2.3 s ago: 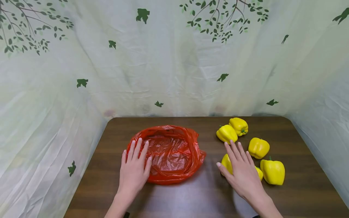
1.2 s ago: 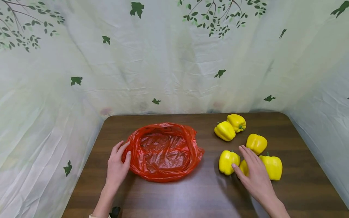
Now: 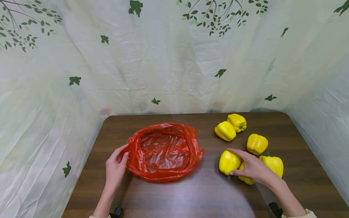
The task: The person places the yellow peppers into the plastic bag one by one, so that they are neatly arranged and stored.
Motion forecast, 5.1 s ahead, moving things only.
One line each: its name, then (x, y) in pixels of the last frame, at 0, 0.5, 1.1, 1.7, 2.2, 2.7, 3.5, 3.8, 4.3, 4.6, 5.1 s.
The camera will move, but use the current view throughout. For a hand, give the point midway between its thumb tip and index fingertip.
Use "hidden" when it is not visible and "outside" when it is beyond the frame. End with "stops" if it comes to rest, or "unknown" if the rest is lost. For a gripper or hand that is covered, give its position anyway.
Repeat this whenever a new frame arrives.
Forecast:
yellow bell pepper: (230, 162) (230, 162) (227, 159) (225, 157) (225, 157) (225, 153) (225, 149) (224, 148) (220, 148) (219, 148) (216, 147)
right hand: (223, 161) (223, 160) (219, 157) (217, 155) (216, 155) (219, 154) (219, 148) (218, 149) (215, 148) (215, 149) (212, 148)

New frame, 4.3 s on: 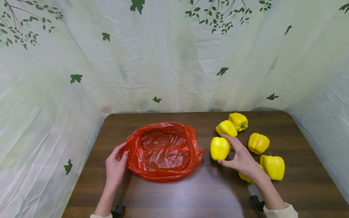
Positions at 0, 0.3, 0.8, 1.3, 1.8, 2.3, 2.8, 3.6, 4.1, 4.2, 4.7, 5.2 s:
yellow bell pepper: (220, 148) (219, 148) (217, 147) (209, 144) (201, 143) (192, 144) (180, 146) (167, 146) (162, 142) (161, 141) (153, 140) (151, 141)
right hand: (215, 148) (215, 149) (212, 148) (206, 145) (198, 144) (189, 144) (177, 146) (165, 145) (159, 140) (157, 139) (149, 136) (148, 138)

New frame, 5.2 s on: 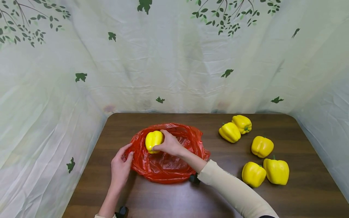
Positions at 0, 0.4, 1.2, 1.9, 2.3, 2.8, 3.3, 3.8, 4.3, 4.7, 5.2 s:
right hand: (151, 138) (150, 139) (150, 138) (150, 139) (151, 139) (151, 141) (151, 145) (156, 153) (163, 158) (171, 159) (185, 162)

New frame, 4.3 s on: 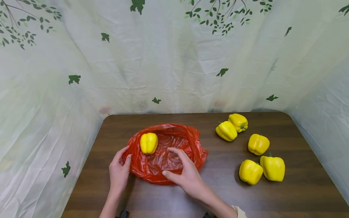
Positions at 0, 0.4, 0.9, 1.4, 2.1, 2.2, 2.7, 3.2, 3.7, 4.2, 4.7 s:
right hand: (160, 160) (168, 160) (182, 162) (199, 165) (217, 168) (220, 169) (230, 169) (243, 167) (245, 170) stops

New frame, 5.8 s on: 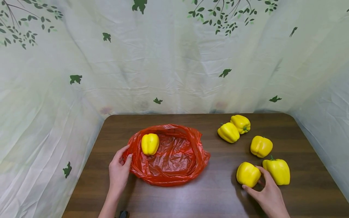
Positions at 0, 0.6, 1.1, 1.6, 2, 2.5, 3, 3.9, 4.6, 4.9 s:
yellow bell pepper: (248, 174) (241, 171) (235, 166) (229, 161) (223, 157) (212, 153) (197, 154) (183, 151) (176, 146) (173, 145)
right hand: (243, 175) (237, 171) (231, 165) (225, 161) (220, 157) (209, 154) (194, 155) (179, 151) (172, 147) (169, 145)

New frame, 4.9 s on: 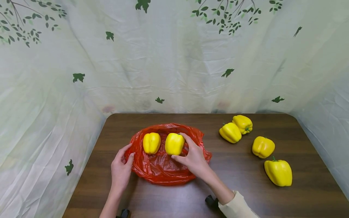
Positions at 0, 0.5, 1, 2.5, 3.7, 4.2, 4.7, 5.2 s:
yellow bell pepper: (174, 144) (170, 143) (168, 143) stops
right hand: (171, 144) (166, 143) (164, 142) (162, 141) (164, 141) (165, 144) (171, 147) (184, 150)

